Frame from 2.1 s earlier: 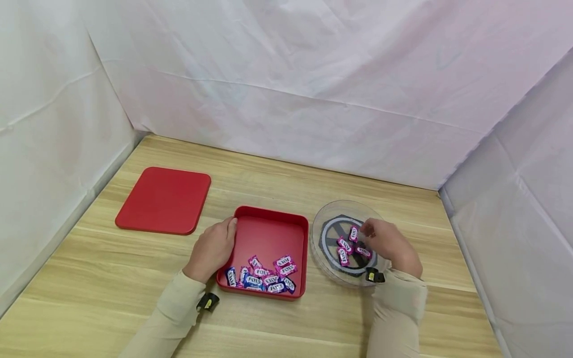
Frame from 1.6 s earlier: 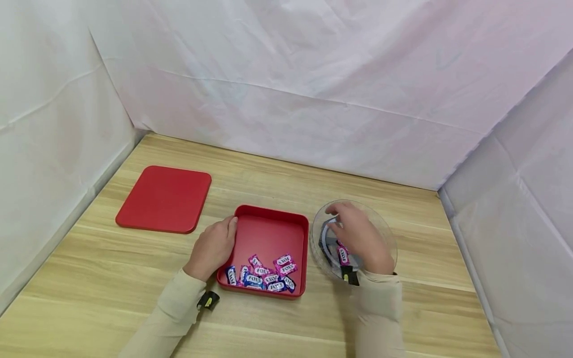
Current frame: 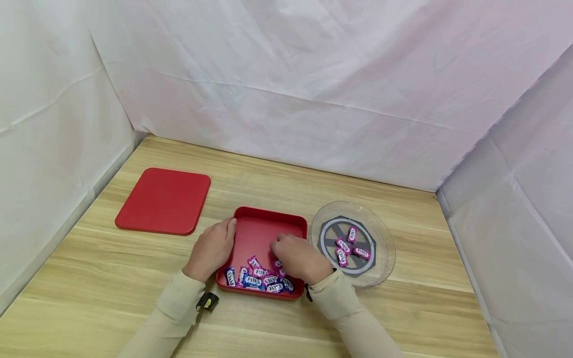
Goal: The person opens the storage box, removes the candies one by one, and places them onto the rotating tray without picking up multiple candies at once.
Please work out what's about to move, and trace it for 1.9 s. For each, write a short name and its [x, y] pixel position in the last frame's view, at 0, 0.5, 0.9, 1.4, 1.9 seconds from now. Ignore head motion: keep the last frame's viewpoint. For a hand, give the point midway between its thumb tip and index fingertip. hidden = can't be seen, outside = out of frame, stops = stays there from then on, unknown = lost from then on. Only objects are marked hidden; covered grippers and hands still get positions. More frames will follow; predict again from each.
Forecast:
pink wrapped candy: [279, 263] [279, 265] [280, 258] [292, 242] [327, 229]
right hand: [278, 262] [278, 264] [278, 258] [291, 246] [328, 231]

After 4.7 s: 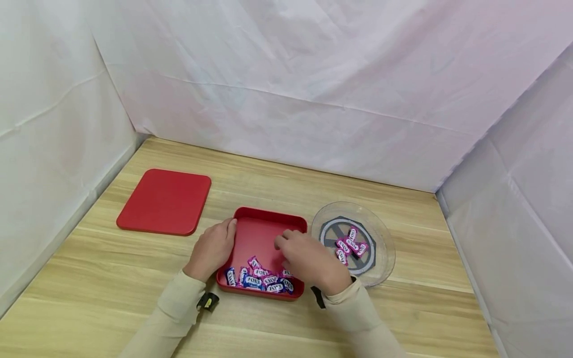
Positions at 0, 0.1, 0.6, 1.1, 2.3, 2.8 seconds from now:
pink wrapped candy: [286, 273] hidden hidden hidden [288, 262] [317, 239]

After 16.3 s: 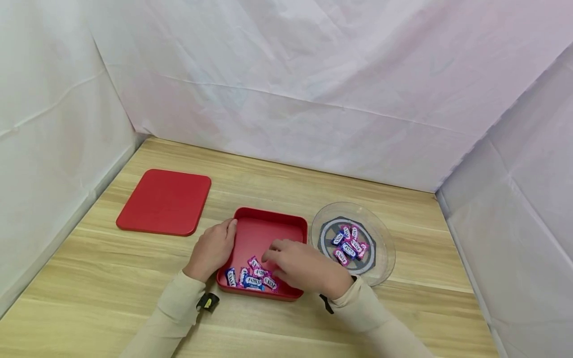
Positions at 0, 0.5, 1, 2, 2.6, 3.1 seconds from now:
pink wrapped candy: [260, 272] [259, 274] [262, 272] [268, 269] [302, 248] [340, 225]

